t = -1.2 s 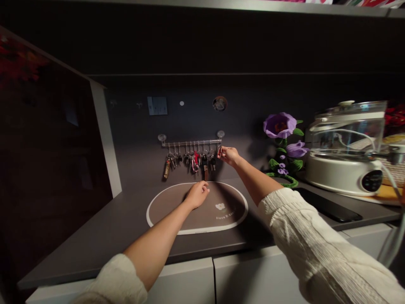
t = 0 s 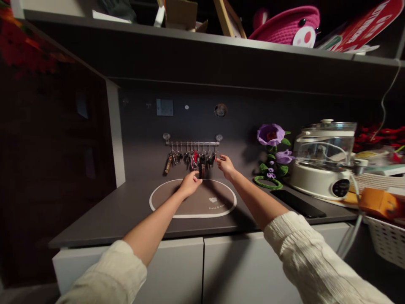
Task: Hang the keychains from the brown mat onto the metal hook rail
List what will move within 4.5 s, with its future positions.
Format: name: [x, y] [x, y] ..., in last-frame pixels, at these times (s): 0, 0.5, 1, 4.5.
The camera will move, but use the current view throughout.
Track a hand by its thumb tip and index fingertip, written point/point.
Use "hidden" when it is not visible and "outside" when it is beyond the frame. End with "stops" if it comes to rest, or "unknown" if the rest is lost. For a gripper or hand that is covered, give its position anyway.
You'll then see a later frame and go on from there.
keychain with brown wooden pendant: [168, 165] [168, 165] [168, 165] [161, 189]
left hand: [201, 180]/[199, 172] [187, 199]/[174, 170] [184, 202]/[167, 174] [170, 178]/[167, 178]
right hand: [216, 159]/[218, 155] [200, 192]/[211, 167] [201, 198]/[214, 171] [214, 173]/[213, 175]

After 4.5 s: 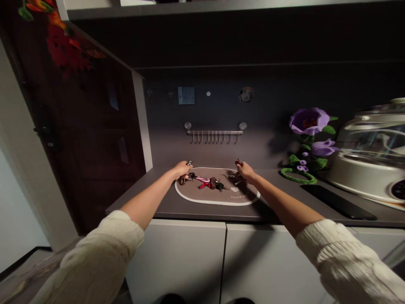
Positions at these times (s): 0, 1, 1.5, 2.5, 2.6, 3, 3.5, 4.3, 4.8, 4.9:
keychain with brown wooden pendant: [184, 177] hidden hidden hidden hidden hidden hidden hidden [195, 175] [195, 175]
left hand: [193, 167]/[190, 167] [194, 182]/[189, 178] [210, 153]/[204, 163] [191, 160]/[187, 178] [193, 157]/[191, 172] [193, 160]/[191, 161] [193, 170]/[193, 171] [198, 179]/[194, 177] [195, 171]/[193, 169] [196, 170]/[193, 168]
right hand: [236, 164]/[235, 165] [208, 175]/[208, 175] [215, 161]/[216, 170] [235, 158]/[234, 178] [228, 155]/[225, 173] [202, 158]/[201, 159] [202, 170]/[200, 169] [203, 175]/[200, 175] [201, 170]/[198, 170] [200, 169]/[198, 169]

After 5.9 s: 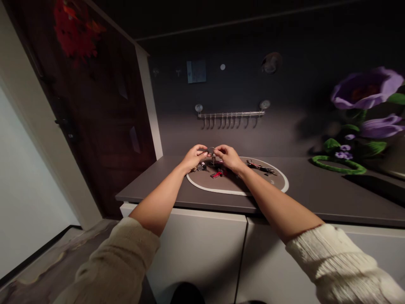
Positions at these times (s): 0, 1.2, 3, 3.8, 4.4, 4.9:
keychain with brown wooden pendant: [211, 155] [206, 134] [202, 137] stops
left hand: [209, 153]/[207, 150] [194, 146]/[196, 152] [196, 147]/[198, 152] [205, 164]/[202, 166] [205, 160]/[206, 162] [208, 156]/[207, 157]
right hand: [214, 151]/[215, 152] [210, 122]/[209, 126] [210, 133]/[210, 132] [213, 162]/[210, 161] [213, 162]/[210, 162] [210, 159]/[209, 160]

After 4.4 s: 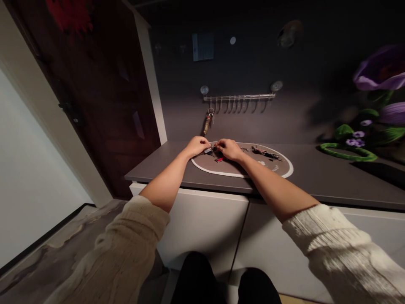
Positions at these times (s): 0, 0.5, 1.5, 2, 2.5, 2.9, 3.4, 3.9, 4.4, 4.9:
small ring of silver keys: [211, 149] [212, 147] [213, 146] [214, 141] [218, 127] [215, 115] stops
left hand: [210, 145]/[210, 148] [213, 140]/[212, 141] [214, 140]/[212, 141] [215, 138]/[214, 139] [209, 139]/[211, 141] [208, 139]/[210, 142] [208, 139]/[209, 141] stops
right hand: [217, 147]/[214, 147] [215, 144]/[214, 145] [214, 141]/[216, 143] [215, 138]/[218, 140] [219, 123]/[221, 126] [220, 108]/[219, 107] [220, 106]/[220, 106] [219, 110]/[219, 109] [218, 116]/[216, 114] [219, 128]/[220, 126]

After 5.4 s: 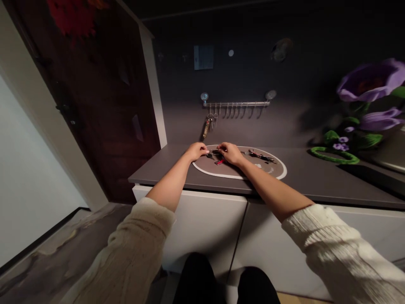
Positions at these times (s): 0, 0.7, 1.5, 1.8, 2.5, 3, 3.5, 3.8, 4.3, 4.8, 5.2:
key bunch with round dark fob: hidden [211, 155] [213, 153] [212, 152] [215, 150] [218, 144] [222, 123] [223, 115] [221, 116] [220, 119] [221, 120]
left hand: [208, 152]/[208, 152] [206, 154]/[206, 154] [211, 148]/[211, 148] [212, 146]/[212, 147] [214, 146]/[215, 145] [211, 144]/[213, 146] stops
right hand: [219, 151]/[216, 150] [218, 153]/[214, 153] [214, 150]/[213, 151] [214, 148]/[213, 149] [216, 145]/[216, 147] [221, 140]/[222, 141] [224, 120]/[225, 122] [226, 113]/[225, 114] [224, 112]/[222, 112] [223, 116]/[222, 115] [222, 117]/[223, 117]

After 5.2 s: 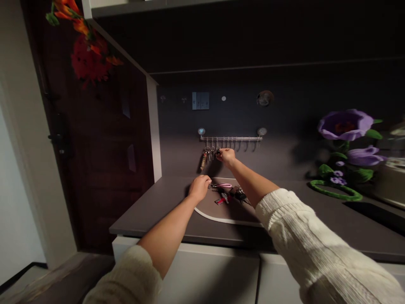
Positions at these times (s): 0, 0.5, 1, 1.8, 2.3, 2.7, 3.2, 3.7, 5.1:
ring of black-headed keys: hidden hidden hidden [218, 191] [218, 190] [217, 185] [216, 180] [216, 176] [225, 173]
left hand: [209, 180]/[212, 182] [207, 180]/[210, 182] [205, 180]/[207, 181] [214, 190]/[215, 190] [213, 185]/[213, 187] [211, 181]/[212, 183] [209, 176]/[211, 179] [206, 174]/[208, 177] [215, 183]/[215, 186]
right hand: [218, 149]/[218, 150] [220, 154]/[221, 153] [222, 164]/[221, 164] [223, 185]/[218, 183] [223, 185]/[218, 183] [221, 185]/[218, 182] [217, 182]/[216, 183] [220, 177]/[218, 176] [226, 167]/[226, 169]

